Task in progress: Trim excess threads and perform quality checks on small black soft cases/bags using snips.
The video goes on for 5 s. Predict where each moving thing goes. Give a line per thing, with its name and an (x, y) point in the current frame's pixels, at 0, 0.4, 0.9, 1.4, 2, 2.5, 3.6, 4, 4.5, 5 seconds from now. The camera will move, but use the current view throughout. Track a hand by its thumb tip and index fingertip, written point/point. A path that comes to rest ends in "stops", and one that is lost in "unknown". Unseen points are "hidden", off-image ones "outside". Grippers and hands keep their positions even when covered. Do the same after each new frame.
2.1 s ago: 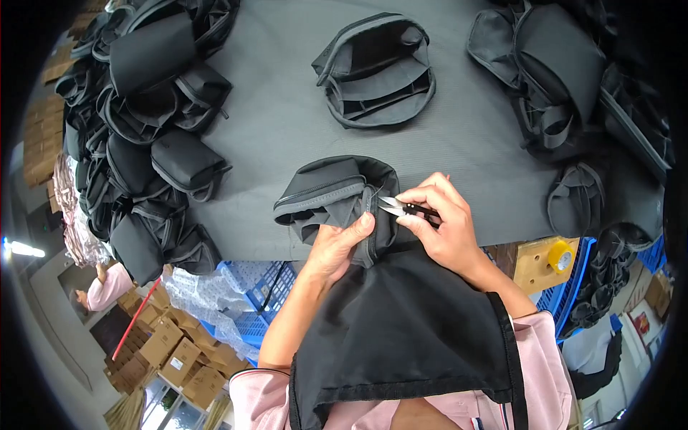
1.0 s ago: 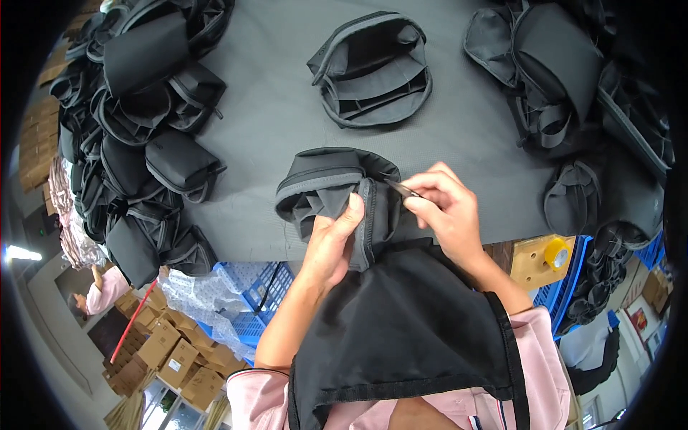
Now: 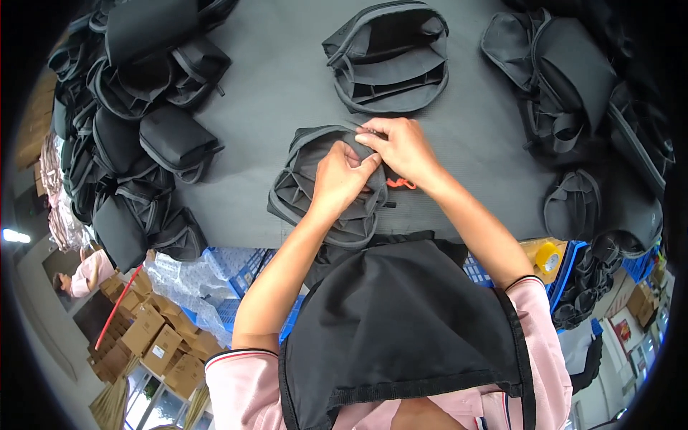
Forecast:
black thread snips with orange loop: (372, 132) (407, 202) (394, 198) (391, 183) (380, 161) (391, 185) hidden hidden (414, 181) (389, 188)
black soft zip case: (326, 185) (324, 189) (325, 190) (319, 177) (315, 188) (320, 186) (331, 189) (354, 171) (327, 220) (339, 225)
left hand: (377, 158)/(355, 165) (367, 161)/(347, 160) (367, 161)/(346, 160) (363, 178)/(333, 169) (351, 188)/(340, 184) (359, 175)/(345, 179) (388, 188)/(385, 172) (416, 178)/(399, 160) (371, 204)/(366, 174) (381, 209)/(379, 180)
right hand: (364, 134)/(365, 125) (395, 209)/(400, 192) (390, 202)/(394, 190) (372, 190)/(380, 178) (361, 177)/(362, 170) (394, 193)/(396, 178) (374, 160)/(386, 151) (413, 139)/(412, 127) (392, 180)/(395, 160) (392, 193)/(387, 176)

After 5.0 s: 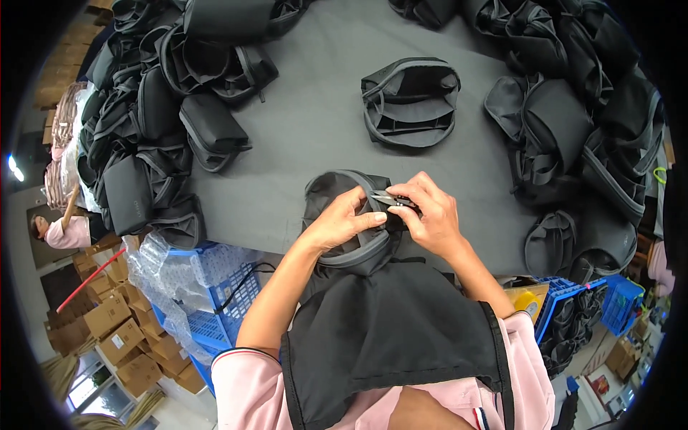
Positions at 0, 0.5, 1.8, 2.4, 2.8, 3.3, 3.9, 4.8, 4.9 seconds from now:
black thread snips with orange loop: (396, 201) (409, 201) (426, 223) (480, 81) (436, 164) (431, 190) (421, 199) stops
black soft zip case: (351, 220) (353, 215) (356, 214) (109, 51) hidden hidden hidden hidden hidden
black soft zip case: (411, 103) (411, 103) (411, 103) (411, 103) (394, 128) (369, 163) (349, 177) stops
left hand: (387, 217)/(386, 197) (384, 207)/(383, 193) (327, 190)/(341, 186) (330, 106)/(333, 94) (348, 99)/(376, 113) (370, 212)/(381, 181) (387, 183)/(379, 184) (394, 188)/(383, 187) (394, 188)/(383, 188)
right hand: (397, 206)/(396, 190) (402, 206)/(404, 190) (413, 235)/(420, 213) (457, 91)/(469, 77) (415, 156)/(428, 157) (413, 184)/(411, 192) (401, 205)/(406, 199) (423, 207)/(423, 196) (423, 208)/(423, 197)

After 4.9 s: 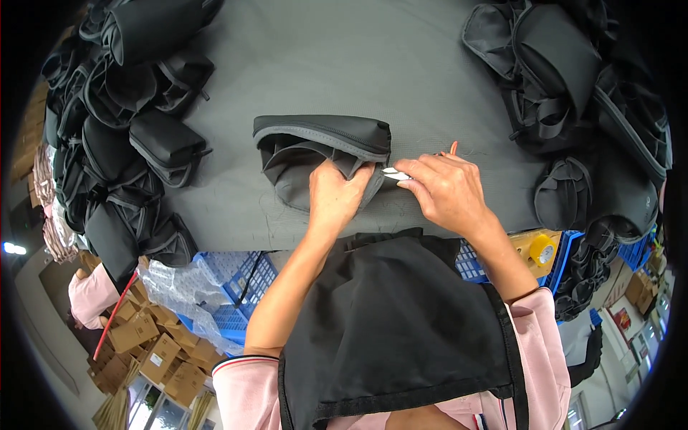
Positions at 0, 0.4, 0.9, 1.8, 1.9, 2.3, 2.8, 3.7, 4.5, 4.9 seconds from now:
black thread snips with orange loop: (402, 175) (404, 173) (403, 194) (394, 174) (400, 178) (426, 208) (433, 207) (407, 203) (416, 205) (416, 214)
black soft zip case: (321, 160) (322, 158) (327, 146) (337, 164) (341, 174) (352, 177) (353, 175) (338, 195) stops
left hand: (370, 163)/(359, 162) (369, 162)/(358, 158) (374, 143)/(362, 147) (361, 203)/(355, 196) (371, 215)/(370, 216) (382, 222)/(385, 204) (376, 225)/(379, 214) (374, 211)/(380, 208) (383, 214)/(367, 237) (380, 214)/(357, 240)
right hand: (408, 182)/(405, 168) (407, 179)/(407, 165) (397, 199)/(400, 185) (383, 186)/(384, 176) (390, 198)/(389, 188) (414, 210)/(422, 186) (416, 213)/(418, 195) (399, 213)/(402, 193) (411, 213)/(414, 196) (413, 218)/(416, 203)

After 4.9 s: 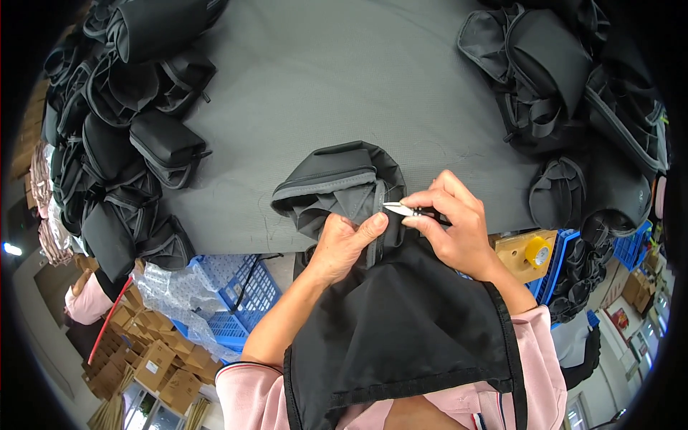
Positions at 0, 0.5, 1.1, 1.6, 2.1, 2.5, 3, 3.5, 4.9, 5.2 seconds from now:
black thread snips with orange loop: (414, 212) (417, 204) (418, 201) (412, 208) (416, 205) (394, 186) (381, 145) (413, 190) (404, 173) (397, 164)
black soft zip case: (340, 193) (342, 193) (343, 194) (341, 193) (341, 194) (327, 174) (325, 185) (327, 186) (324, 176) (316, 171)
left hand: (378, 214)/(356, 240) (383, 213)/(364, 238) (390, 206)/(370, 233) (381, 214)/(350, 241) (383, 210)/(355, 239) (295, 132)/(319, 130) (372, 168)/(358, 167) (372, 162)/(359, 157) (374, 178)/(354, 166) (362, 189)/(346, 173)
right hand: (411, 216)/(413, 202) (410, 214)/(413, 195) (409, 212)/(414, 193) (407, 215)/(412, 199) (413, 210)/(414, 195) (376, 190)/(390, 172) (364, 162)/(366, 157) (396, 197)/(403, 181) (382, 179)/(390, 173) (378, 172)/(384, 166)

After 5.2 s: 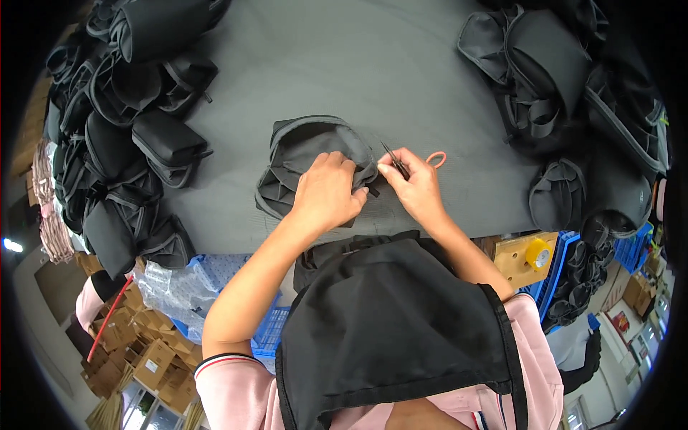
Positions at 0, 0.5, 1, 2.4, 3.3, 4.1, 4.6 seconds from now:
black thread snips with orange loop: (398, 164) (396, 152) (395, 169) (421, 171) (420, 191) (420, 210) (455, 230)
black soft zip case: (317, 170) (323, 171) (326, 176) (341, 187) (352, 205) (354, 207) (370, 212)
left hand: (363, 189)/(347, 173) (358, 159)/(344, 165) (365, 152)/(350, 163) (387, 174)/(371, 168) (376, 181)/(366, 186) (372, 180)/(374, 176) (358, 189)/(377, 174)
right hand: (379, 172)/(385, 166) (378, 164)/(378, 154) (397, 175)/(400, 160) (408, 173)/(415, 156) (415, 197)/(415, 181) (412, 216)/(413, 201) (434, 229)/(443, 208)

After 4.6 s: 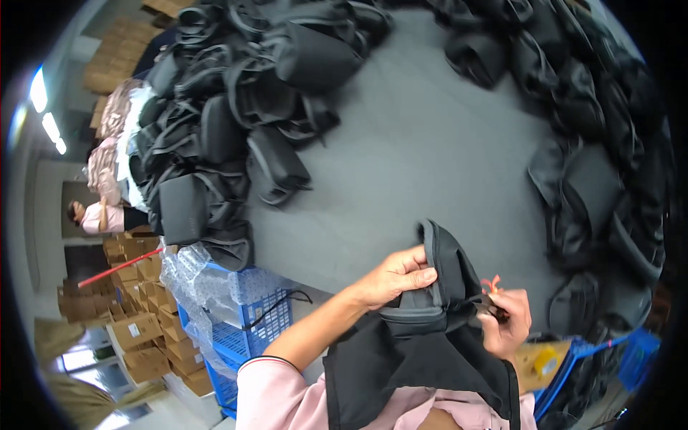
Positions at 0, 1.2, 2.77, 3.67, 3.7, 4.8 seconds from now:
black thread snips with orange loop: (489, 307) (570, 210) (472, 268) (462, 259) (462, 258) (471, 270)
black soft zip case: hidden (600, 181) (407, 220) (412, 222) stops
left hand: (434, 263)/(447, 257) (478, 236)/(483, 213) (424, 242)/(413, 236) (436, 239)/(424, 226) (437, 240)/(425, 226) (444, 231)/(435, 215)
right hand: (474, 305)/(485, 290) (571, 220)/(588, 190) (461, 264)/(457, 256) (465, 267)/(469, 254) (466, 267)/(469, 254) (465, 272)/(469, 260)

